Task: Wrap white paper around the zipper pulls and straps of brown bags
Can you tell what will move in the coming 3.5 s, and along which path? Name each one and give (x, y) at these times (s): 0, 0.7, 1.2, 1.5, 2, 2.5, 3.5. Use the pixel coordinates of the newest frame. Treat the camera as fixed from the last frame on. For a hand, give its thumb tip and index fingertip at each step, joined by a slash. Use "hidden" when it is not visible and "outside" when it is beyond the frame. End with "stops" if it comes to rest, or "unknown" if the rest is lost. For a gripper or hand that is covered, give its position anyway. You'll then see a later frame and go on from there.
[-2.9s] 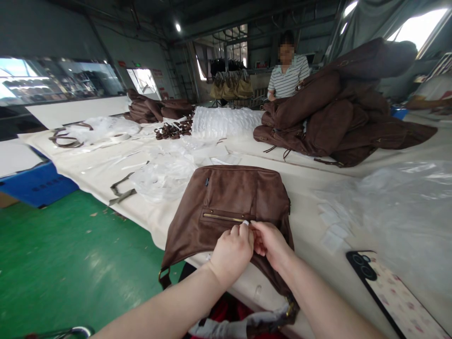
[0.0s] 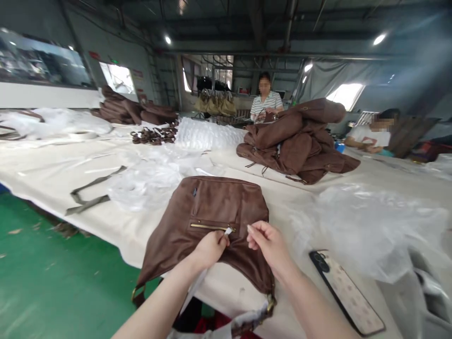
brown leather shoulder bag: (215, 215) (215, 215) (215, 215) (215, 215) (215, 215) (215, 215) (219, 224)
long white paper strip: (199, 279) (199, 282) (193, 294) (198, 308) (229, 244) (227, 246) (229, 297)
piece of clear tape: (248, 228) (229, 235) hidden hidden hidden hidden hidden
left hand: (224, 239)/(228, 247) (229, 241)/(228, 250) (235, 240)/(228, 253) (238, 248)/(233, 258) (223, 255)/(223, 257) (221, 253)/(224, 253) (182, 248)/(184, 254)
right hand: (248, 226)/(250, 235) (228, 237)/(231, 242) (229, 249)/(229, 252) (229, 250)/(230, 255) (234, 233)/(232, 258) (229, 249)/(232, 258) (246, 226)/(246, 239)

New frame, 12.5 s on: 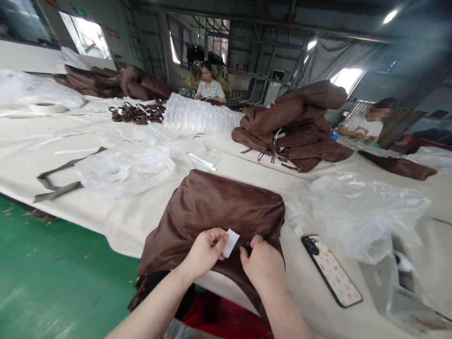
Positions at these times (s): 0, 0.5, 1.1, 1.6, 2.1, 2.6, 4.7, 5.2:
small white paper piece: (230, 243) (238, 249) (235, 252) (237, 250) (237, 247) (236, 243) hidden hidden
piece of clear tape: hidden hidden hidden hidden hidden hidden (425, 279) (440, 314)
left hand: (230, 236)/(230, 246) (232, 246)/(235, 252) (230, 252)/(235, 256) (239, 247)/(239, 258) (235, 251)/(241, 255) (232, 250)/(241, 244) unknown
right hand: (247, 249)/(251, 249) (253, 254)/(254, 253) (245, 248)/(241, 257) (243, 259)/(241, 260) (240, 247)/(238, 253) (246, 242)/(237, 245) (429, 300)/(412, 290) outside/(444, 320)

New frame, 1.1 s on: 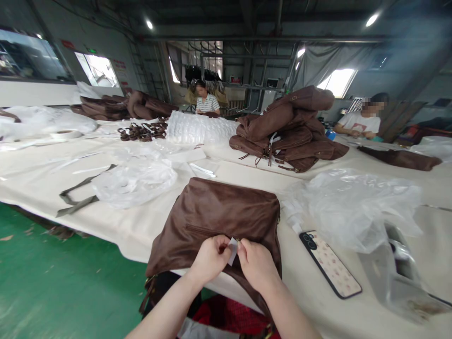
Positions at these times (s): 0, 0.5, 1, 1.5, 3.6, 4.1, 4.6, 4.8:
piece of clear tape: hidden hidden hidden hidden (408, 259) (433, 296) (309, 266) (267, 256)
left hand: (228, 249)/(234, 252) (236, 244)/(237, 255) (233, 247)/(239, 252) (230, 246)/(239, 242) unknown
right hand: (242, 244)/(240, 254) (242, 255)/(239, 257) (238, 245)/(237, 251) (242, 238)/(235, 242) (411, 278)/(398, 271) (445, 301)/(439, 302) unknown

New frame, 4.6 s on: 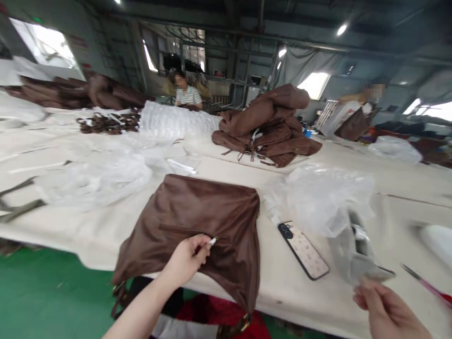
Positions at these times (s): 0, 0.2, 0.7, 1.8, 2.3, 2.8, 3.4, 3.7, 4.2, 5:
brown leather shoulder bag: (198, 226) (198, 226) (198, 226) (198, 226) (198, 226) (198, 226) (205, 221) (205, 223) (202, 224) (203, 220)
small white paper piece: (212, 242) (212, 242) (211, 243) (216, 248) (215, 248) (215, 247) (217, 249) (223, 244) (222, 233) hidden
piece of clear tape: (285, 254) (245, 249) (213, 243) hidden hidden hidden hidden hidden hidden hidden
left hand: (212, 246)/(211, 252) (207, 250)/(212, 250) (206, 249)/(207, 240) (211, 259)/(216, 249) (214, 254)/(216, 261) (209, 259)/(218, 246) (219, 237)/(219, 236) (221, 233)/(220, 233) (223, 235)/(221, 235) (221, 226)/(224, 223)

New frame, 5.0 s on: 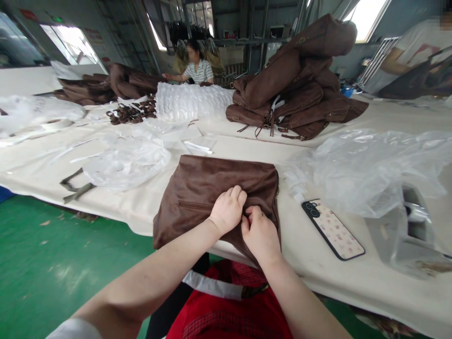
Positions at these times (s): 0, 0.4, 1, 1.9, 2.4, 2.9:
left hand: (238, 203)/(241, 201) (241, 205)/(239, 198) (210, 219)/(201, 180) (207, 218)/(200, 180) (206, 211)/(199, 179) (207, 210)/(201, 179)
right hand: (246, 218)/(247, 214) (246, 219)/(245, 217) (237, 216)/(234, 216) (237, 211)/(238, 213) (238, 212)/(241, 213) (300, 191)/(299, 190)

